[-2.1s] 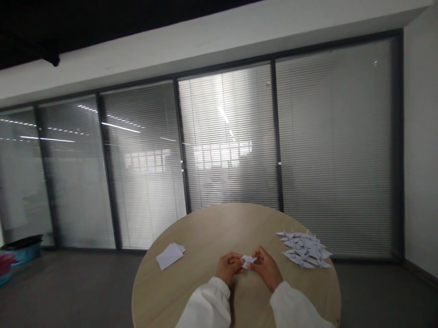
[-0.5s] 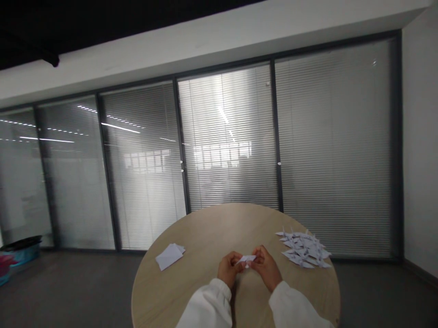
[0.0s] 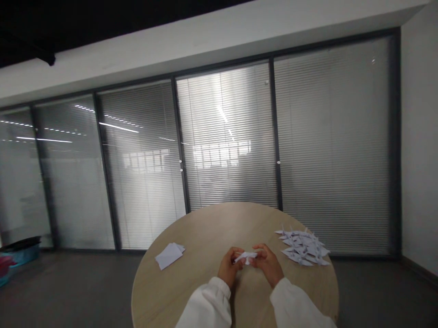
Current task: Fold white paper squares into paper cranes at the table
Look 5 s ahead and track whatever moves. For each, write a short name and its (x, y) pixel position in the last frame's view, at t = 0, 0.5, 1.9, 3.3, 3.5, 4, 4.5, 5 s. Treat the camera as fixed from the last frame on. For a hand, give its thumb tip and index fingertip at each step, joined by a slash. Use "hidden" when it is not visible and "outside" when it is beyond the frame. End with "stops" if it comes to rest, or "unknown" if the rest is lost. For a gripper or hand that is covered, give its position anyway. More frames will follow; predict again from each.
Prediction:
left hand: (246, 259)/(244, 254) (246, 260)/(241, 254) (241, 256)/(241, 253) (245, 263)/(246, 257) (245, 264)/(246, 258) (248, 265)/(248, 259) (247, 264)/(246, 258) (249, 269)/(248, 265)

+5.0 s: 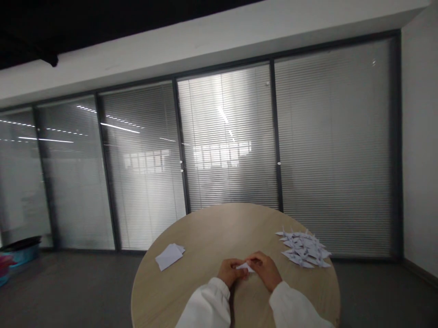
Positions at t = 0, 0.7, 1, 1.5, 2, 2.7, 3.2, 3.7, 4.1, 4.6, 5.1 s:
partly folded white paper crane: (245, 267) (246, 265) (245, 266) (244, 265) (245, 261) (246, 262) (245, 266) (245, 263) (244, 262) (241, 259) (240, 260)
left hand: (249, 271)/(249, 267) (247, 264)/(247, 265) (243, 260)/(244, 262) (242, 257)/(241, 262) (243, 260)/(242, 259) (244, 258)/(245, 260) (244, 260)/(246, 263) (244, 257)/(246, 263) (241, 255)/(243, 258) (247, 263)/(240, 252) (247, 266)/(241, 253)

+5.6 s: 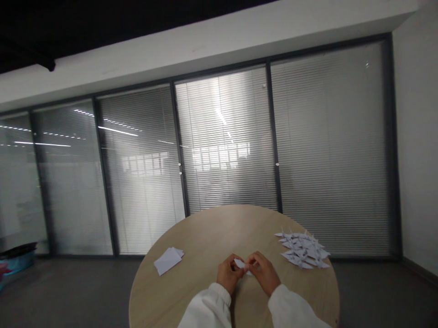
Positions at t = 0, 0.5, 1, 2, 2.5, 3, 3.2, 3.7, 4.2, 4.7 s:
left hand: (247, 268)/(243, 264) (244, 261)/(242, 262) (243, 260)/(241, 260) (244, 261)/(242, 262) (245, 263)/(242, 265) (246, 264)/(244, 267) (245, 262)/(244, 267) (248, 269)/(243, 257) (243, 269)/(243, 262) (247, 267)/(247, 263)

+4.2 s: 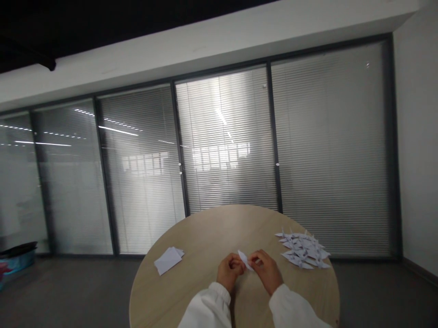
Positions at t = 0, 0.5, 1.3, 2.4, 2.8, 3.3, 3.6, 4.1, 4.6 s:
left hand: (243, 269)/(244, 262) (247, 267)/(247, 263) (247, 265)/(247, 267) (244, 261)/(246, 268) stops

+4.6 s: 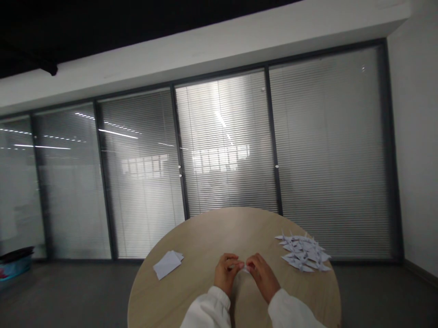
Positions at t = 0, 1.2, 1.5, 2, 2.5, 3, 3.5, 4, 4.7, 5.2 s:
partly folded white paper crane: (245, 269) (245, 268) (245, 269) (244, 267) (243, 266) (239, 260) (242, 263) (245, 269) stops
right hand: (248, 266)/(247, 270) (248, 263)/(249, 266) (248, 266)/(248, 267) (248, 266)/(248, 269) (248, 269)/(246, 272) (249, 271)/(238, 262) (248, 268)/(246, 256) (245, 272)/(247, 270) (245, 274)/(249, 272) (244, 277)/(249, 274)

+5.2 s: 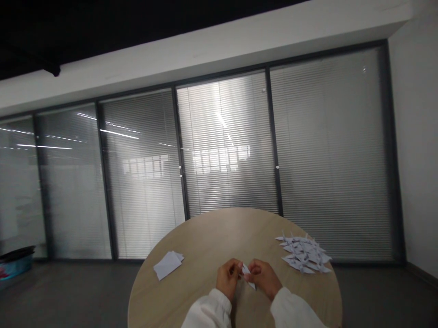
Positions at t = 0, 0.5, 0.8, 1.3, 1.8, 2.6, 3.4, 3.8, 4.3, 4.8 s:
right hand: (245, 278)/(250, 275) (244, 281)/(248, 276) (244, 279)/(246, 279) (244, 280)/(245, 279) (245, 280)/(246, 281) (245, 276)/(242, 274) (247, 274)/(246, 274) (247, 269)/(248, 272) stops

